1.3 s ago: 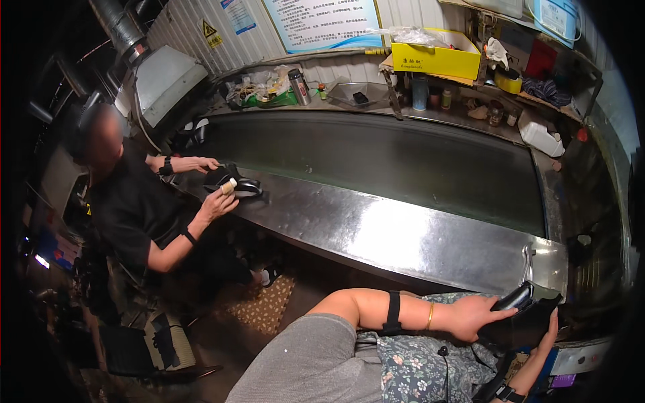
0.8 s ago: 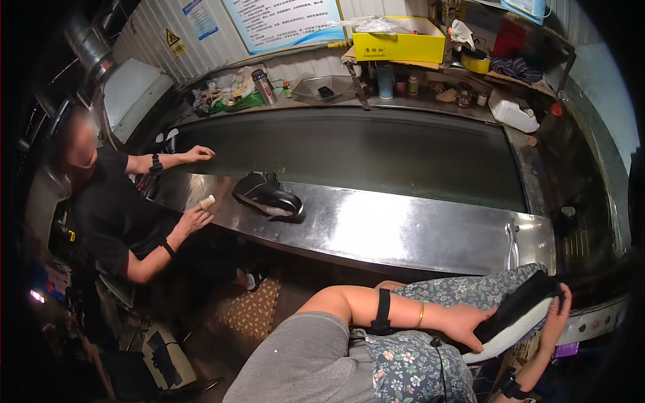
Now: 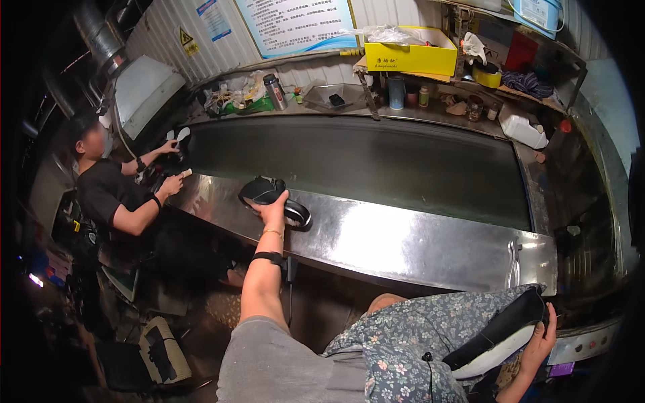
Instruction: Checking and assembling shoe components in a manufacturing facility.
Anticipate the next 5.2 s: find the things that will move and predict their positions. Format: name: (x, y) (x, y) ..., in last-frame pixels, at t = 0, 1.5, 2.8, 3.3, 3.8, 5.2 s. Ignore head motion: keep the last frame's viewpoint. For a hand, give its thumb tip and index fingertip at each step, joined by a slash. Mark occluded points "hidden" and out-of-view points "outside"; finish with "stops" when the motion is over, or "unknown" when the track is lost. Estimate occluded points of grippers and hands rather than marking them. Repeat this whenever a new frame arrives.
black leather shoe with white insole: (498, 334) (503, 356) (504, 343) (507, 343) (504, 346) (500, 326)
black leather shoe with white insole: (274, 201) (319, 211) stops
left hand: (288, 192)/(256, 205) (556, 304)/(554, 309) (523, 331)/(538, 305) (499, 350)/(537, 293) (480, 355)/(529, 306) (501, 311)/(508, 291)
right hand: (542, 320)/(550, 306) (541, 360)/(551, 338) (506, 345)/(524, 343) (492, 364)/(514, 354) (484, 378)/(507, 365) (490, 344)/(513, 339)

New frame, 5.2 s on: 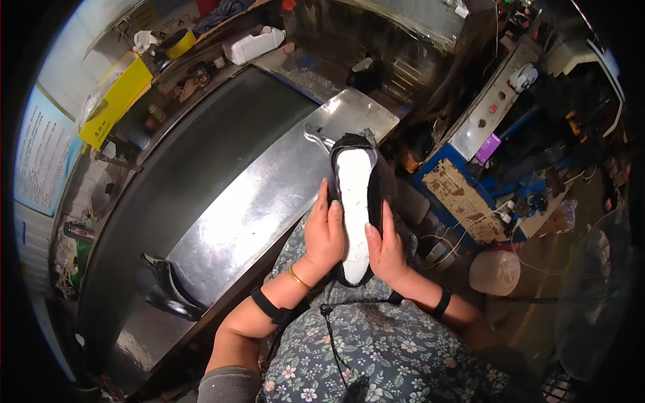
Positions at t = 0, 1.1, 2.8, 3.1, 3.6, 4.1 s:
black leather shoe with white insole: (356, 210) (359, 228) (410, 229) (419, 106) (381, 78) hidden
left hand: (336, 202)/(325, 179) (329, 155)/(358, 158) (288, 209)/(277, 196) (231, 284)/(209, 268) (196, 303)/(183, 317) (196, 304)/(182, 314)
right hand: (368, 230)/(386, 200) (375, 262)/(387, 227) (424, 188)/(421, 168) (446, 115)/(443, 115) (390, 96)/(396, 88) (364, 153)/(360, 146)

